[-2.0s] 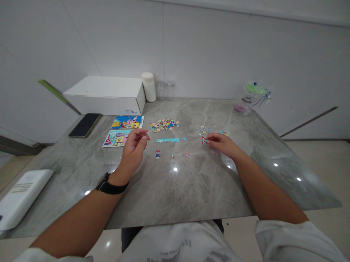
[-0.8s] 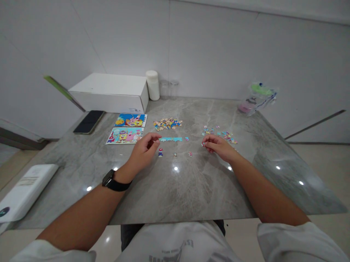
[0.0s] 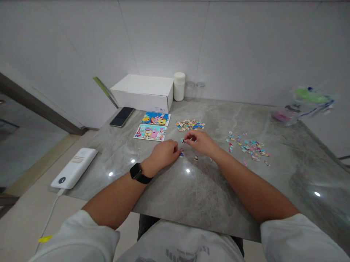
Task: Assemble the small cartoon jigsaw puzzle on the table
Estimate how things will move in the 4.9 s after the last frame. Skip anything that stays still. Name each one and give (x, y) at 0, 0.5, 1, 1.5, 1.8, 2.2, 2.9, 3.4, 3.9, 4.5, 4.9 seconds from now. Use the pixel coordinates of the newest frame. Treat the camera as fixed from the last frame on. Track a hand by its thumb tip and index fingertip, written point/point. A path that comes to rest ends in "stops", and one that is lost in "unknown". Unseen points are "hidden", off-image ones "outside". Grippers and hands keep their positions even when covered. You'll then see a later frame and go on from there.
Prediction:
red and white puzzle piece: (184, 141) (182, 148) (181, 150) (181, 150) (181, 149) hidden hidden hidden hidden hidden hidden
turquoise and magenta puzzle piece: (231, 148) (231, 148) (231, 148) (231, 148) (231, 148) (230, 148) (230, 148) (224, 145) (203, 134) (182, 139) (182, 144)
right hand: (186, 141)/(185, 142) (185, 146)/(183, 147) (184, 146)/(182, 146) (184, 147)/(183, 147) (184, 145)/(183, 146) (205, 131)/(204, 132) (233, 152)/(229, 149) (228, 146)/(224, 144) (204, 133)/(203, 133) (185, 138)/(183, 138) (184, 142)/(182, 142)

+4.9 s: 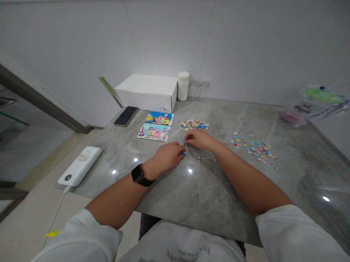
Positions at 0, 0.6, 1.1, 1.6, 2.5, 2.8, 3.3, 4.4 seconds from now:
left hand: (183, 157)/(184, 152) (184, 156)/(186, 152) (183, 156)/(186, 153) (183, 156)/(185, 153) (183, 157)/(185, 152) (184, 156)/(186, 152) (184, 156)/(188, 150) (185, 148)/(188, 145)
right hand: (188, 142)/(186, 142) (190, 140)/(184, 141) (191, 139)/(185, 139) (190, 141)/(185, 142) (190, 141)/(185, 141) (200, 134)/(196, 133) (210, 144)/(207, 141) (217, 124)/(213, 121)

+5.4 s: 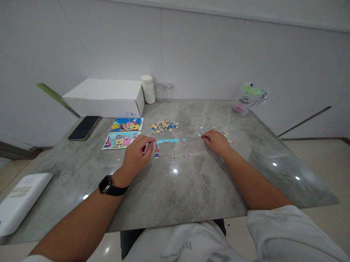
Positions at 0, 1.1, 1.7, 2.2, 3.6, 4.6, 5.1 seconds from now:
red puzzle piece: (203, 137) (185, 138) (166, 150) (163, 148) (158, 155) stops
left hand: (150, 144)/(154, 143) (157, 148)/(160, 147) (164, 152)/(165, 153) (163, 150)/(162, 154) (155, 156)/(160, 154) stops
right hand: (205, 139)/(202, 137) (186, 138)/(185, 138) (167, 150)/(166, 149) (167, 154)/(164, 150) (161, 158)/(159, 158) (163, 158)/(160, 157) (175, 155)/(174, 152)

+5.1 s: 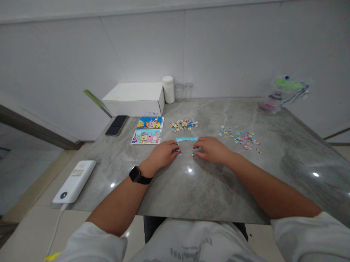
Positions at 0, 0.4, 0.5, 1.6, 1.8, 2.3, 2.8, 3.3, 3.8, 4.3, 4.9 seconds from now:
pale turquoise puzzle piece: hidden hidden hidden hidden hidden (240, 142) (236, 143) (230, 145) (220, 138) (190, 140) (186, 145)
left hand: (177, 153)/(180, 150) (177, 152)/(180, 150) (177, 153)/(180, 150) (178, 146)/(181, 145) (179, 146)/(181, 145) (181, 148)/(182, 146) (181, 148)/(183, 147) (177, 145)/(179, 135) (177, 146)/(182, 141) (182, 147)/(183, 144) (184, 149)/(183, 151)
right hand: (195, 154)/(193, 150) (192, 155)/(191, 152) (192, 154)/(191, 152) (256, 137)/(253, 136) (258, 138)/(254, 137) (239, 144)/(237, 143) (238, 145)/(234, 144) (232, 146)/(230, 144) (220, 139)/(219, 140) (190, 141)/(189, 139) (190, 146)/(187, 145)

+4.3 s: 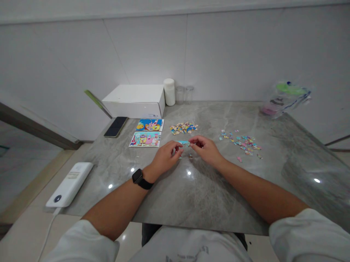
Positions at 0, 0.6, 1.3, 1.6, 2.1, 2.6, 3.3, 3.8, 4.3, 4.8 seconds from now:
pale turquoise puzzle piece: (189, 144) (185, 149) (180, 147) (175, 146) (181, 157) stops
right hand: (189, 144)/(188, 143) (189, 150)/(186, 148) (189, 154)/(185, 154) (188, 156)/(185, 156) (185, 158)/(183, 159) (184, 159)/(183, 159) (185, 159)/(183, 159) (191, 158)/(189, 155) (187, 158)/(186, 158) (187, 159)/(186, 159)

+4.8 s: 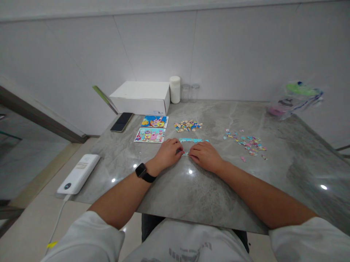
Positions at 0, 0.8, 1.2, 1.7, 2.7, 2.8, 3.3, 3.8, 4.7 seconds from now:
pink multicolored puzzle piece: hidden hidden hidden hidden (253, 144) (254, 143) (243, 142) (240, 144) (211, 140)
left hand: (182, 152)/(182, 151) (181, 151)/(182, 147) (181, 147)/(182, 144) (185, 149)/(187, 147) (185, 148)/(186, 147) (185, 148)/(186, 147) (185, 149)/(186, 148) (185, 149)/(187, 148) (211, 171)/(212, 164)
right hand: (190, 156)/(189, 157) (191, 154)/(187, 150) (198, 144)/(192, 137) (248, 142)/(242, 139) (254, 147)/(246, 143) (257, 147)/(247, 143) (245, 146)/(240, 142) (243, 147)/(238, 145) (210, 142)/(211, 139)

